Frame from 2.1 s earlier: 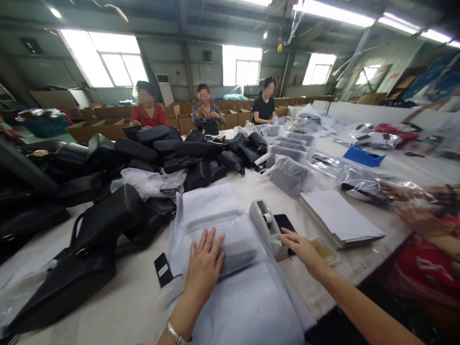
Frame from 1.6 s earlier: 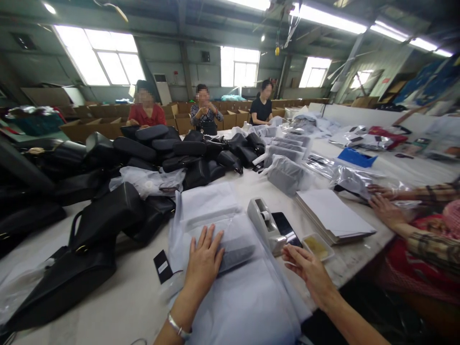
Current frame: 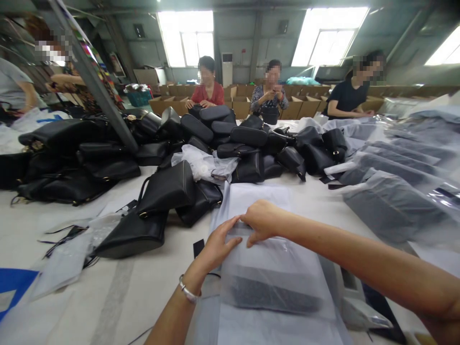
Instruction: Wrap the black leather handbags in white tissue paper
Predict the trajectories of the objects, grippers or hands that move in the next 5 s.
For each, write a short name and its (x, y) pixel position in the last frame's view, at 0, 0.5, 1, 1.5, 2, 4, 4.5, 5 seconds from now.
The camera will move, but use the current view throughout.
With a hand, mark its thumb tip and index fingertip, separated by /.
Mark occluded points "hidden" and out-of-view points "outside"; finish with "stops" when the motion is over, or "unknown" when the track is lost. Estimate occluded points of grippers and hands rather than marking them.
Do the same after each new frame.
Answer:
handbag wrapped in white tissue paper: (270, 273) (274, 270) (271, 267) (272, 212) (331, 185) (382, 206) stops
black leather handbag with gold zipper: (292, 161) (292, 161) (292, 161) (292, 161) (292, 161) (292, 161) (299, 154) (276, 245)
left hand: (240, 238)/(240, 217) (241, 237)/(245, 222) (256, 255)/(251, 229) (239, 214)/(232, 198) (291, 186)/(279, 169) unknown
right hand: (248, 247)/(249, 228) (285, 234)/(278, 226) (298, 301)/(273, 268) (290, 199)/(287, 179) (368, 182)/(365, 173) (304, 169)/(294, 174) (307, 157)/(307, 160) (341, 253)/(331, 245)

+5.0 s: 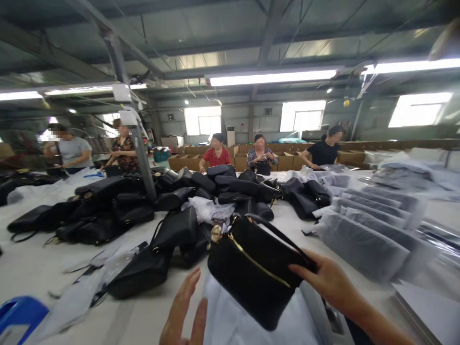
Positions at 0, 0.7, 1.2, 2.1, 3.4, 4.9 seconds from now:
black leather handbag with gold zipper: (255, 270) outside outside outside outside outside
right hand: (290, 266)/(289, 264) outside/(278, 331) outside/(270, 332) outside outside outside/(270, 331)

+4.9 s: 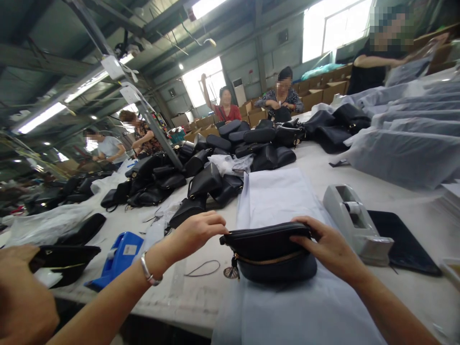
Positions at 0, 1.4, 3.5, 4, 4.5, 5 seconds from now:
black leather handbag with gold zipper: (272, 255) (188, 232) (200, 229) (200, 229) (199, 228) (205, 230)
black hang tag with string: hidden hidden (164, 243) (225, 297) (236, 261) (239, 237)
left hand: (219, 228)/(228, 235) (161, 240)/(166, 234) (153, 232)/(158, 236) (221, 270)/(224, 273) (190, 239)/(178, 232) (200, 249)/(190, 236)
right hand: (291, 235)/(289, 225) (236, 245)/(236, 233) (229, 263)/(223, 258) (223, 254)/(219, 254) (224, 220)/(224, 226) (236, 219)/(235, 224)

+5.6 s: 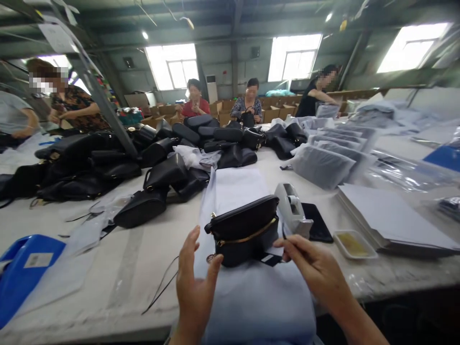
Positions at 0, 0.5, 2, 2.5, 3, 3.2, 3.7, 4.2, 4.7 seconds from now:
black hang tag with string: (271, 259) (263, 295) hidden hidden hidden hidden hidden (222, 299) (214, 288)
left hand: (222, 255)/(204, 231) (240, 269)/(244, 264) (212, 228)/(206, 221) (211, 231)/(204, 225) (213, 233)/(206, 226) (211, 235)/(206, 227) (205, 234)/(199, 228) (193, 251)/(186, 245) (203, 245)/(200, 240)
right hand: (283, 245)/(276, 246) (250, 272)/(246, 259) (223, 232)/(221, 232) (218, 233)/(215, 231) (214, 235)/(212, 233) (217, 237)/(212, 231) (220, 238)/(216, 231) (213, 246)/(206, 236) (211, 245)/(203, 244)

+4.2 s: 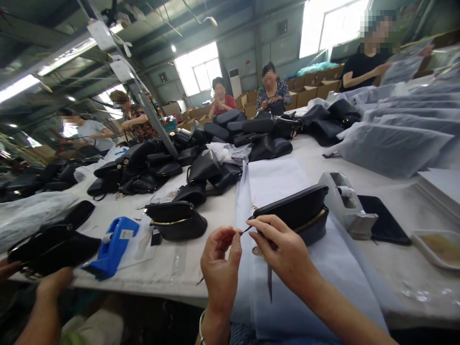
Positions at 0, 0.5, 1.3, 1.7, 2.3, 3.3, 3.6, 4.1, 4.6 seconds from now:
black leather handbag with gold zipper: (293, 218) (293, 218) (293, 218) (293, 218) (293, 218) (293, 218) (289, 221) (282, 225) (276, 208)
black hang tag with string: (270, 282) (261, 271) (267, 249) (293, 250) (265, 230) (249, 242) (230, 247) hidden hidden
left hand: (237, 235)/(230, 230) (246, 231)/(242, 227) (233, 230)/(232, 220) (239, 229)/(230, 209) (252, 235)/(241, 217) (253, 236)/(246, 216) (230, 246)/(227, 232) (203, 265)/(195, 255) (254, 229)/(246, 213)
right hand: (256, 233)/(248, 223) (254, 231)/(246, 230) (280, 252)/(258, 237) (303, 254)/(301, 236) (263, 232)/(258, 195) (260, 240)/(240, 203) (272, 216)/(260, 194) (291, 215)/(286, 186) (296, 201)/(307, 177)

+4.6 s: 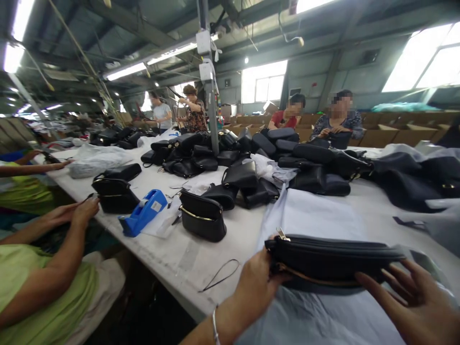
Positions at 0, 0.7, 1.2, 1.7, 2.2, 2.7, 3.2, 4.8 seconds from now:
black leather handbag with gold zipper: (331, 265) (244, 213) (237, 212) (232, 214) stops
black leather handbag with gold zipper: (202, 217) (198, 220) (190, 230) (254, 242) (342, 308) (320, 293) (319, 289) (319, 289)
white tissue paper sheet: (323, 297) (323, 297) (323, 297) (323, 297) (323, 297) (323, 297) (323, 297) (320, 242)
left hand: (289, 273)/(284, 248) (192, 217)/(200, 195) (175, 226)/(183, 218) unknown
right hand: (359, 269)/(384, 245) (263, 211)/(269, 203) (253, 229)/(259, 209) (340, 292)/(322, 227) (431, 321)/(423, 301) (393, 297)/(401, 279) outside/(446, 304) (337, 213)/(335, 211)

